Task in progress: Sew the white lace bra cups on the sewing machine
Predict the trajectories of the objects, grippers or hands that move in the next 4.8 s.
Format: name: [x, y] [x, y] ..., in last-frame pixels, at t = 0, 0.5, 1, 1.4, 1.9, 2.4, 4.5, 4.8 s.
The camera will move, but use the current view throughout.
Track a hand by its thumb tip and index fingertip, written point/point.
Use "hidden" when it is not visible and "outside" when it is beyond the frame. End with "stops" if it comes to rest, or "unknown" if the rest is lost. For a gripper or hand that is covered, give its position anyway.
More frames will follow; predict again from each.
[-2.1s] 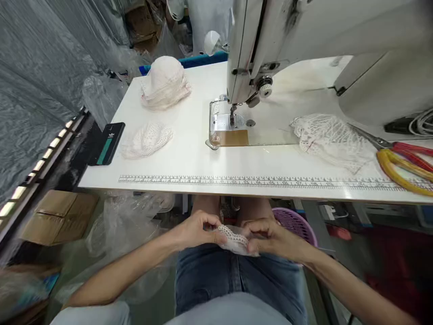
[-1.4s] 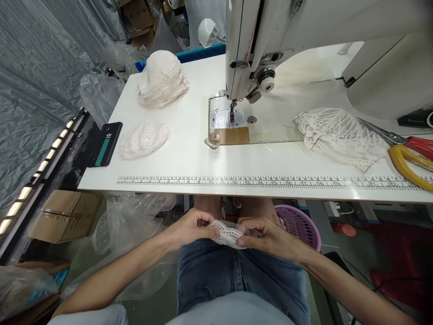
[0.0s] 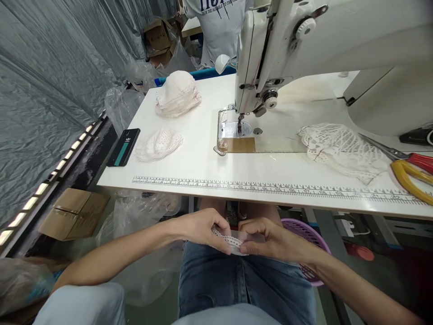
white lace bra cup: [231, 242] [232, 243] [251, 206] [261, 157] [257, 160] [253, 158] [251, 126] [252, 124]
left hand: [234, 257]/[228, 249] [241, 255]/[227, 246] [241, 211]/[231, 201] [249, 167]/[249, 166] [236, 162]/[244, 164] [233, 163]/[244, 161] [237, 138]/[247, 128] [236, 134]/[243, 130]
right hand: [239, 251]/[244, 255] [237, 246]/[241, 251] [270, 199]/[275, 200] [266, 157]/[269, 163] [247, 136]/[246, 144] [245, 137]/[244, 145] unknown

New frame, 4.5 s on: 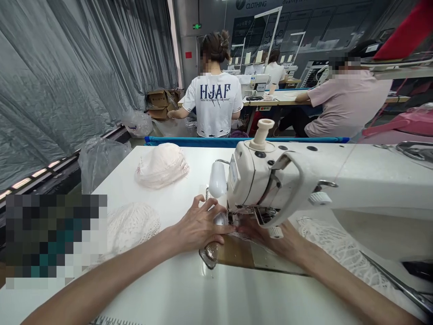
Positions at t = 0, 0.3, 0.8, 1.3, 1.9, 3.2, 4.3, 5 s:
white lace bra cup: [242, 226] [243, 226] [246, 228] [245, 230] [241, 223] hidden outside outside
left hand: [226, 238]/[237, 227] [225, 235]/[233, 230] [225, 234]/[232, 237] [222, 233]/[231, 234] [207, 222]/[226, 216] unknown

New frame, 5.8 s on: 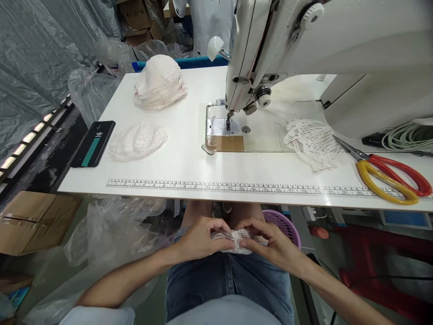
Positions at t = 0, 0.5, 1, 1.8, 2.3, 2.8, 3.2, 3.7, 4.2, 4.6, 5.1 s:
white lace bra cup: [234, 241] [233, 244] [232, 245] [234, 247] [233, 246] [235, 241] [237, 242] [192, 176] [209, 152] [217, 145] [216, 135]
left hand: [236, 246]/[232, 240] [236, 245]/[234, 242] [235, 248]/[234, 242] [235, 250]/[235, 244] [238, 249]/[235, 244] [234, 246]/[230, 244] [232, 239]/[229, 242] [219, 145]/[214, 149] [228, 133]/[226, 134] [220, 116]/[219, 127] [220, 130]/[222, 128]
right hand: [241, 241]/[237, 234] [238, 242]/[237, 237] [239, 241]/[237, 241] [238, 239]/[240, 243] [238, 239]/[239, 239] [239, 249]/[239, 251] [233, 238]/[241, 248] [220, 156]/[237, 168] [243, 138]/[229, 141] [239, 143]/[228, 143] [233, 146]/[228, 138]

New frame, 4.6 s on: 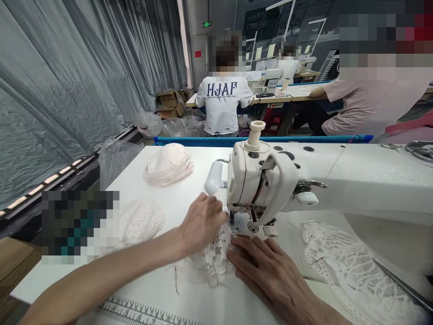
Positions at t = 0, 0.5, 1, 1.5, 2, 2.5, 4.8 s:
white lace bra cup: [215, 253] [215, 234] [201, 214] [200, 213] [202, 211] [200, 206] outside
white lace bra cup: [345, 266] [345, 266] [345, 266] [345, 266] [345, 266] [345, 266] [331, 259]
left hand: [220, 211]/[219, 222] [221, 223]/[223, 223] [228, 232]/[231, 233] [228, 232]/[232, 237] [228, 232]/[234, 236] [227, 225]/[228, 228] outside
right hand: [241, 261]/[229, 254] [235, 265]/[228, 244] [236, 263]/[230, 242] [238, 266]/[232, 247] [237, 267]/[231, 245] [234, 270]/[230, 243] [308, 318]/[305, 272]

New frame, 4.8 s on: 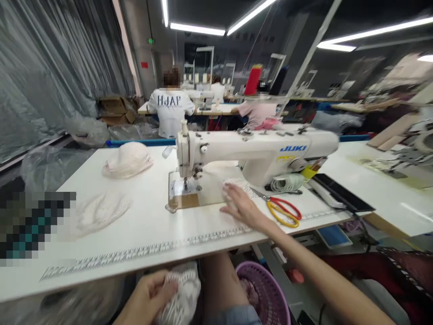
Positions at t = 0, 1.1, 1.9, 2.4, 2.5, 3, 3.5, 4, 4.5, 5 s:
white lace bra cup: [180, 294] [188, 319] [176, 319] [175, 320] [175, 317] [168, 298] [181, 319] [178, 316] outside outside
white lace bra cup: [238, 191] outside [179, 323] [178, 320] [177, 318] [170, 302] [187, 323] [179, 318] outside outside
left hand: [182, 277]/[187, 288] [196, 298]/[200, 303] [180, 305]/[186, 319] [174, 317]/outside [170, 316]/outside [174, 286]/[171, 300] [168, 314]/[175, 298] [177, 320]/outside outside outside
right hand: [222, 207]/[221, 192] [197, 289]/[202, 301] [180, 291]/[191, 300] [177, 312]/[184, 307] [175, 308]/[184, 307] [166, 318]/[170, 302] [184, 291]/[185, 304] [189, 296]/[191, 311] outside [197, 311]/[202, 311]

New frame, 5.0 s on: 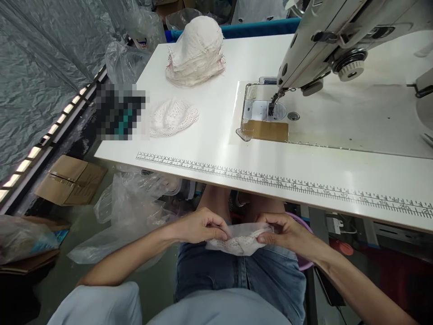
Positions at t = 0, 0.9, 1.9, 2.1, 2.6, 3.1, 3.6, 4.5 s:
white lace bra cup: [239, 240] [243, 241] [230, 243] [232, 241] [240, 243] [238, 243] [236, 241] [236, 239]
white lace bra cup: [240, 241] [243, 242] [231, 244] [232, 242] [240, 244] [239, 244] [237, 242] [236, 240]
left hand: [227, 236]/[232, 240] [233, 246]/[233, 242] [226, 252]/[233, 243] [225, 255]/[231, 243] [231, 250]/[235, 247] [226, 251]/[233, 249] [227, 256]/[231, 249] [235, 251]/[232, 246]
right hand: [256, 237]/[258, 238] [252, 247]/[254, 242] [246, 241]/[250, 241] [246, 243]/[249, 242] [245, 251]/[240, 247] [244, 252]/[244, 242] [241, 251]/[243, 245] [239, 247]/[245, 248]

